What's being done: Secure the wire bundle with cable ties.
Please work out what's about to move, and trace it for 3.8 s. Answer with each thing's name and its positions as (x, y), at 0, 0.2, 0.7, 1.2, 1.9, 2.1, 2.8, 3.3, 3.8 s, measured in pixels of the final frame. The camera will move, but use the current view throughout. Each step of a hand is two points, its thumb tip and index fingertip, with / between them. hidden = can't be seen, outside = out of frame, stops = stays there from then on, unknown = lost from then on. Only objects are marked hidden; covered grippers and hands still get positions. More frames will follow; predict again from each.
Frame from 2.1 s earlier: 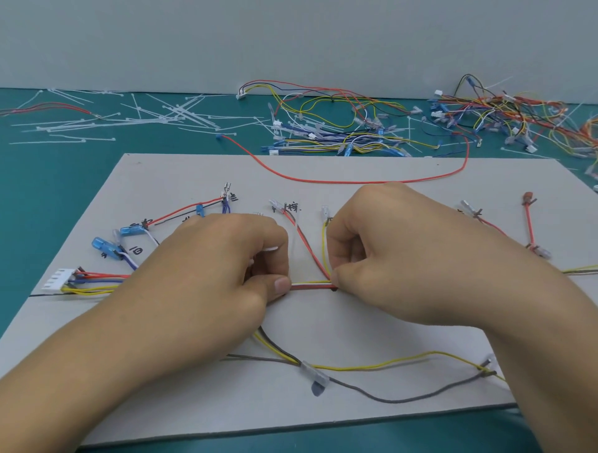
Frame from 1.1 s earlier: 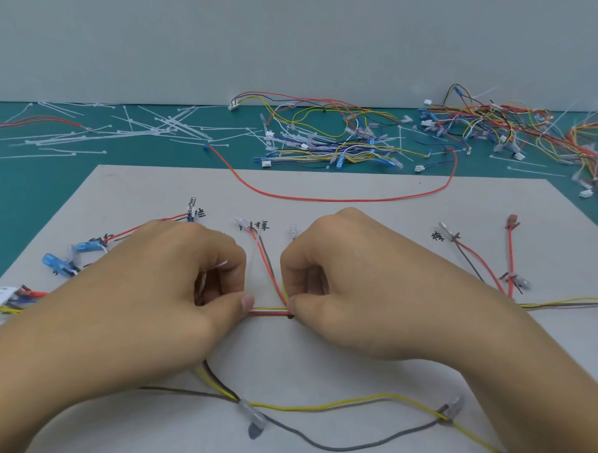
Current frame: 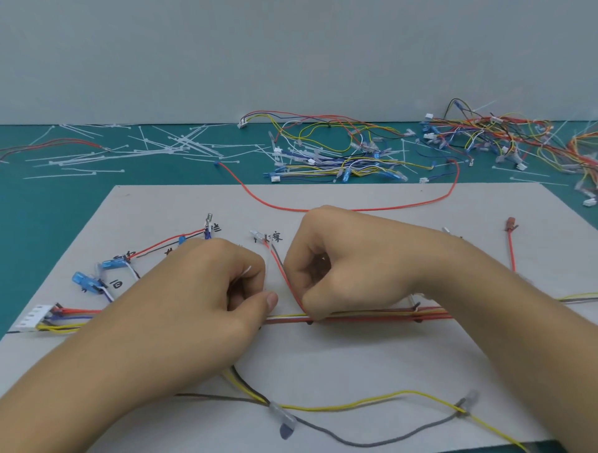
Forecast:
white cable tie: hidden hidden hidden hidden hidden hidden (341, 290) (336, 305) (311, 303)
left hand: (275, 294)/(253, 303) (275, 291)/(249, 304) (288, 284)/(261, 295) (279, 286)/(256, 294) (277, 282)/(250, 296) (280, 280)/(253, 296) (292, 251)/(296, 249) (297, 255)/(289, 247) (311, 274)/(301, 270)
right hand: (315, 305)/(321, 310) (317, 305)/(321, 310) (332, 146)/(326, 148) (317, 148)/(315, 149) (327, 127)/(323, 130) (337, 137)/(331, 145) (314, 258)/(319, 281) (306, 262)/(308, 286) (314, 279)/(303, 283)

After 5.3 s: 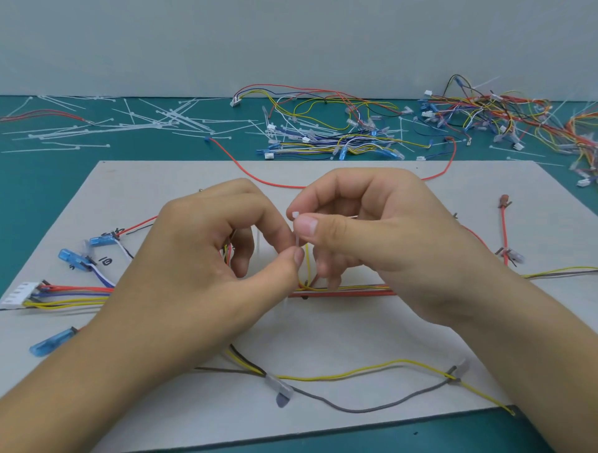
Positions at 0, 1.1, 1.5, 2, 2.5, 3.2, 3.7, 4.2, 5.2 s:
white cable tie: (293, 257) (324, 214) (310, 237) (301, 263) (301, 271) (301, 249) (302, 269) (302, 269) (300, 245)
left hand: (305, 258)/(291, 263) (306, 293)/(289, 296) (300, 287)/(286, 296) (291, 274)/(295, 270) (138, 176)/(169, 213) (311, 359)/(310, 325) unknown
right hand: (298, 230)/(298, 227) (332, 195)/(335, 189) (316, 212)/(315, 208) (302, 240)/(300, 236) (298, 249)/(298, 246) (305, 246)/(301, 245) stops

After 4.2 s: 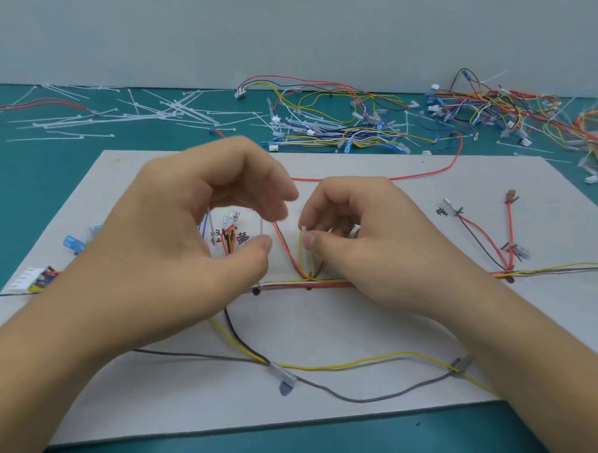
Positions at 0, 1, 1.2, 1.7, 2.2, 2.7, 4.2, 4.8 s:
white cable tie: (306, 260) (304, 236) (307, 259) (307, 268) (307, 274) (300, 283) (298, 271) (296, 274)
left hand: (278, 249)/(291, 199) (338, 348)/(309, 296) (334, 334)/(302, 301) (310, 327)/(302, 313) (269, 320)/(265, 322) (293, 273)/(287, 278) (303, 253)/(301, 228) (304, 253)/(303, 229)
right hand: (308, 235)/(307, 233) (309, 238)/(305, 237) (306, 237)/(306, 236) (308, 237)/(306, 235) (309, 236)/(307, 234) (308, 240)/(309, 238) (312, 258)/(317, 251) (311, 259)/(314, 253)

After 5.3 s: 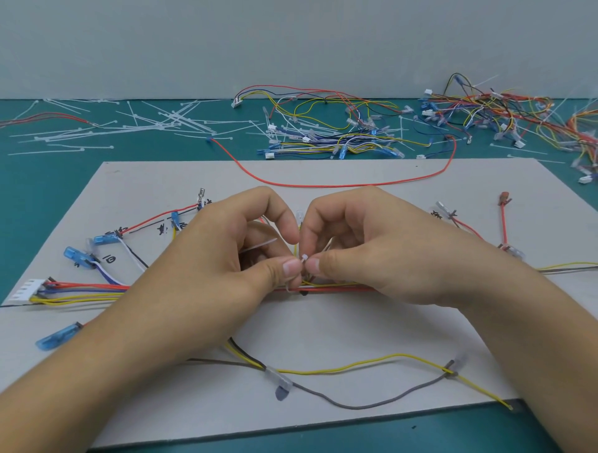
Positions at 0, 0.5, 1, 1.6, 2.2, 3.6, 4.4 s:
white cable tie: (292, 280) (292, 282) (292, 283) (290, 281) (304, 266) (306, 261) (306, 254)
left hand: (298, 259)/(296, 236) (297, 260)/(296, 236) (300, 260)/(299, 238) (301, 262)/(297, 241) (309, 267)/(299, 251) (299, 275)/(304, 274) (304, 278)/(298, 284)
right hand: (307, 267)/(308, 262) (307, 266)/(309, 263) (309, 268)/(307, 269) (309, 268)/(310, 270) (320, 268)/(316, 272) (322, 239)/(315, 243) (319, 222)/(316, 227)

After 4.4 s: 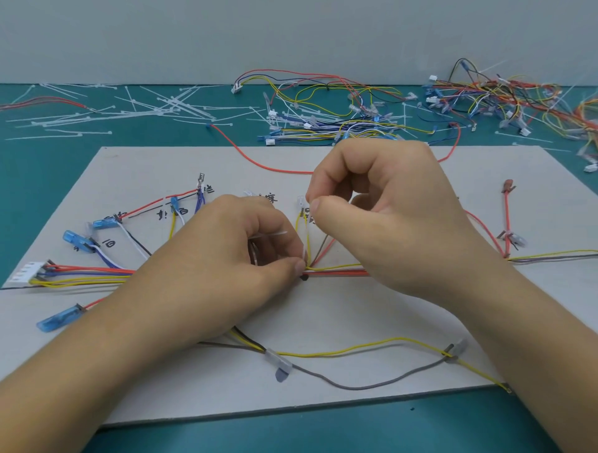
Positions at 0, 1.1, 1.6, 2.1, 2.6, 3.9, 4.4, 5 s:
left hand: (305, 262)/(298, 268) (299, 264)/(291, 276) (302, 262)/(290, 273) (304, 272)/(302, 274) (306, 267)/(299, 274) (280, 271)/(274, 273) (240, 273)/(248, 261) (249, 251)/(250, 241)
right hand: (320, 206)/(317, 211) (318, 232)/(317, 240) (316, 237)/(313, 244) (368, 196)/(363, 203) (387, 254)/(417, 265) (378, 254)/(398, 263) unknown

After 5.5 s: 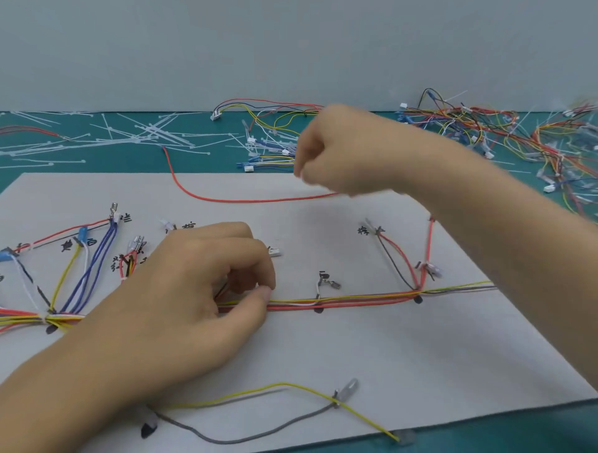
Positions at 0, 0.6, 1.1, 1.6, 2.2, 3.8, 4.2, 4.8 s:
white cable tie: hidden hidden hidden hidden (268, 149) (282, 226) stops
left hand: (260, 297)/(266, 304) (260, 292)/(265, 301) (258, 291)/(265, 295) (257, 288)/(266, 293) (253, 263)/(264, 257) (269, 245)/(268, 242) (291, 255)/(280, 266) (279, 266)/(274, 274)
right hand: (318, 164)/(304, 179) (273, 146)/(263, 148) (274, 149)/(265, 154) (277, 145)/(275, 150) (282, 152)/(283, 159) (321, 230)/(287, 221) (312, 227)/(291, 214) (301, 214)/(299, 205)

